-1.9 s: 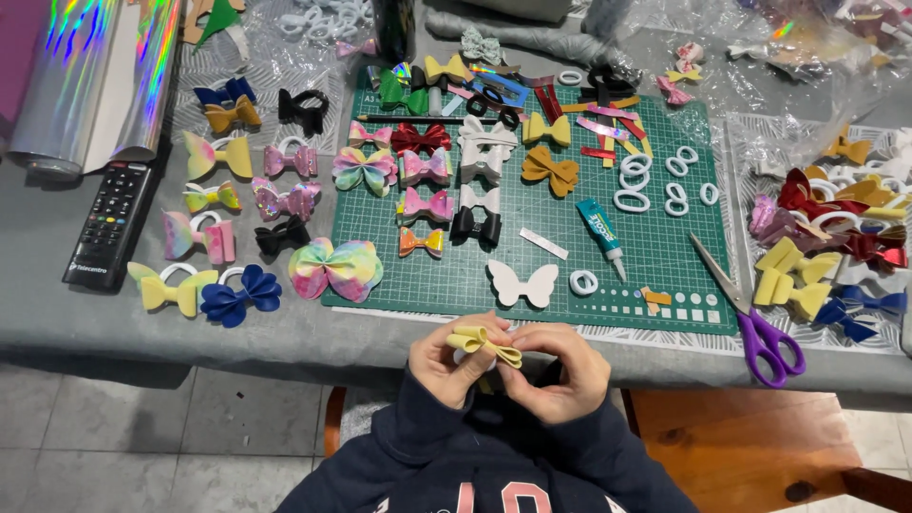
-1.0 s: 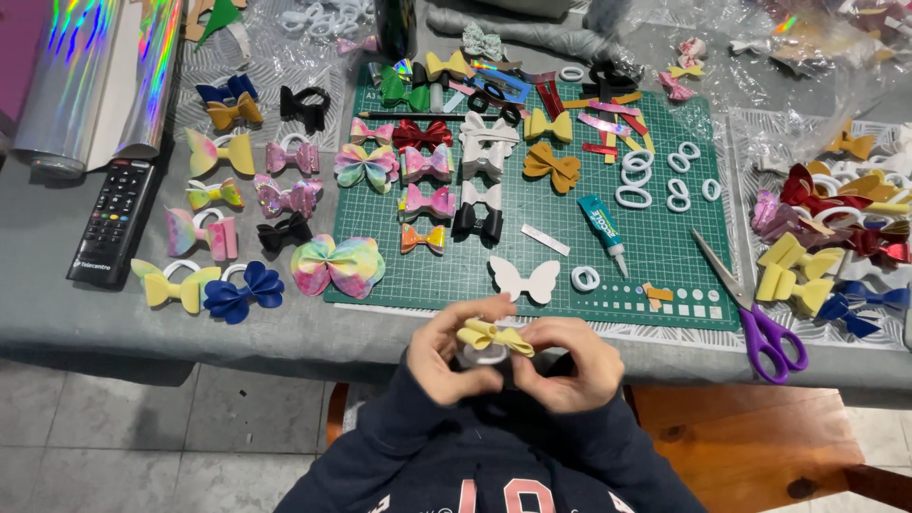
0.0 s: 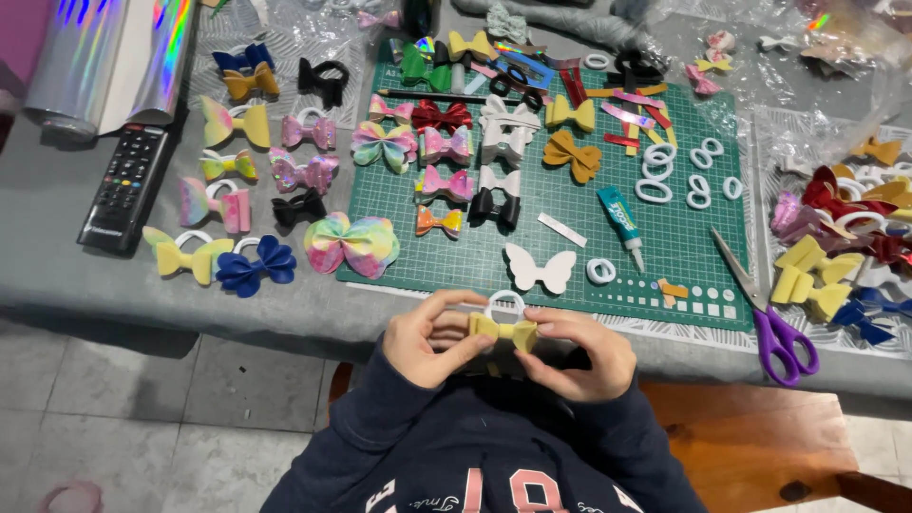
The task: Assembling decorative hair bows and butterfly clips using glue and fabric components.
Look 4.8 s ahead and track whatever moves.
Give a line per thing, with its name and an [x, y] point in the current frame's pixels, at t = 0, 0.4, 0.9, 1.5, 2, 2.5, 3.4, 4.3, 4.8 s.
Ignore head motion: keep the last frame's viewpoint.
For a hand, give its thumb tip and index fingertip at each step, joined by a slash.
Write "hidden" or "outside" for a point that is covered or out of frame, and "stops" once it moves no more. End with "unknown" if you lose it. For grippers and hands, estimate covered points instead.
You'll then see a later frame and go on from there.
yellow bow with white elastic: [503, 326] [99, 277] [97, 269] [147, 286] stops
teal glue tube: [621, 224] [621, 224] [621, 224] [621, 224] [621, 224] [626, 222] [633, 323] [620, 314] [614, 313]
white butterfly cutout: [540, 271] [540, 271] [540, 271] [540, 271] [540, 271] [540, 271] [541, 295] [531, 305] [537, 302]
left hand: [483, 339]/[482, 301] [101, 301]/[65, 285] [83, 281]/[63, 259] [75, 296]/[29, 273] [298, 463]/[307, 411] unknown
right hand: [523, 353]/[546, 321] [522, 342]/[542, 314] [526, 329]/[542, 307] [604, 313]/[623, 298] [675, 263]/[690, 251] [623, 238]/[645, 223] [645, 318]/[644, 309] [628, 311]/[624, 306] [621, 308]/[622, 301]

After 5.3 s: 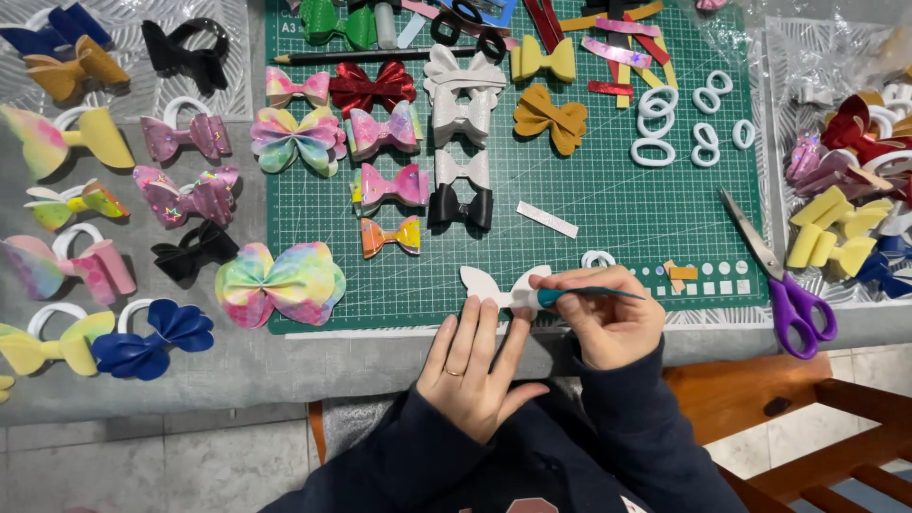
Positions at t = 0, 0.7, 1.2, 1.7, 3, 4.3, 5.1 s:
teal glue tube: [570, 294] [559, 291] [557, 291] [556, 293] [560, 293] [629, 195] [634, 203]
left hand: [546, 387]/[519, 315] [544, 380]/[521, 313] [545, 381]/[521, 313] [546, 381]/[521, 312] [549, 379]/[522, 310] [562, 393]/[536, 318] [533, 316]/[525, 295]
right hand: [567, 295]/[572, 286] [554, 293]/[562, 290] [552, 292]/[560, 289] [552, 292]/[559, 290] [555, 291]/[565, 288] [620, 242]/[638, 233] [610, 251]/[623, 245]

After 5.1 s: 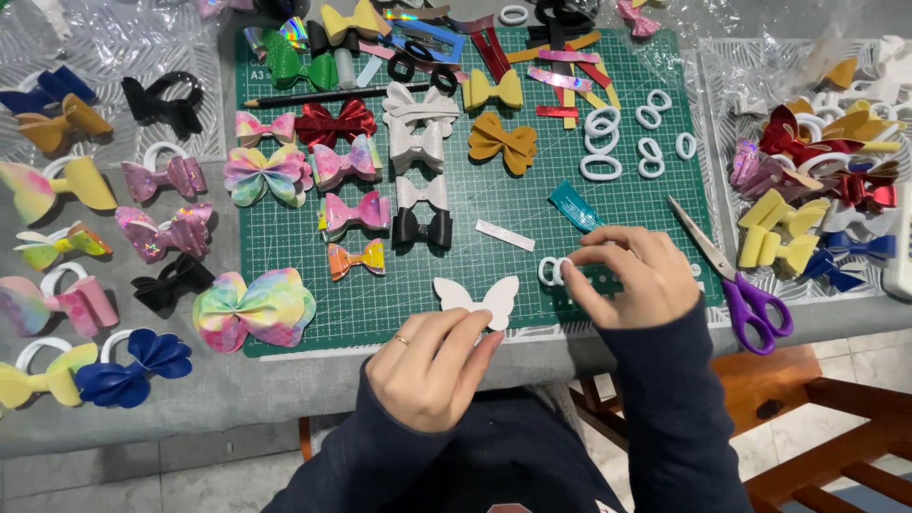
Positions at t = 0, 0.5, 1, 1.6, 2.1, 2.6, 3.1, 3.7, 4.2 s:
white hair elastic: [561, 271] [524, 326] [484, 385] [482, 396] [486, 404] [498, 393] [501, 387] [488, 355] [475, 312]
left hand: [492, 333]/[480, 313] [479, 363]/[479, 341] [473, 380]/[477, 356] [462, 393]/[464, 371] [471, 399]/[477, 379] [478, 384]/[475, 373] [482, 388]/[478, 366] [473, 356]/[468, 339] [462, 318]/[455, 304]
right hand: [568, 268]/[579, 261] [504, 355]/[504, 341] [495, 391]/[509, 376] [495, 410]/[509, 404] [489, 412]/[506, 409] [490, 402]/[533, 402] [507, 387]/[546, 373] [493, 360]/[518, 353] [487, 317]/[513, 288]

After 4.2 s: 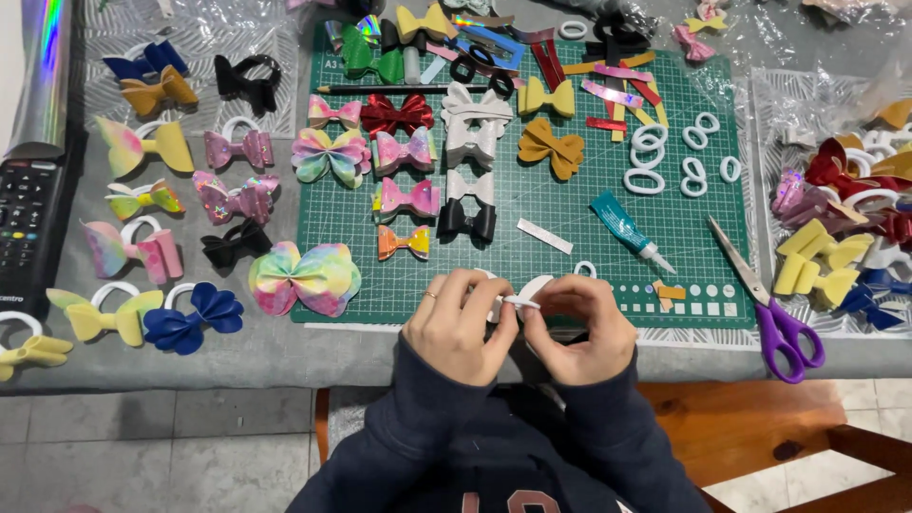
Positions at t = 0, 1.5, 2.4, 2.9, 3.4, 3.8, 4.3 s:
white hair elastic: [586, 269] [586, 269] [586, 269] [682, 216] [693, 205] stops
left hand: [507, 305]/[503, 291] [502, 319]/[510, 296] [506, 352]/[512, 301] [499, 346]/[510, 297] [505, 352]/[510, 297] stops
right hand: [528, 310]/[557, 284] [520, 304]/[540, 273] [611, 285]/[628, 262] [675, 233]/[691, 232] [690, 229]/[695, 222] [557, 247]/[569, 217] [564, 259]/[568, 232]

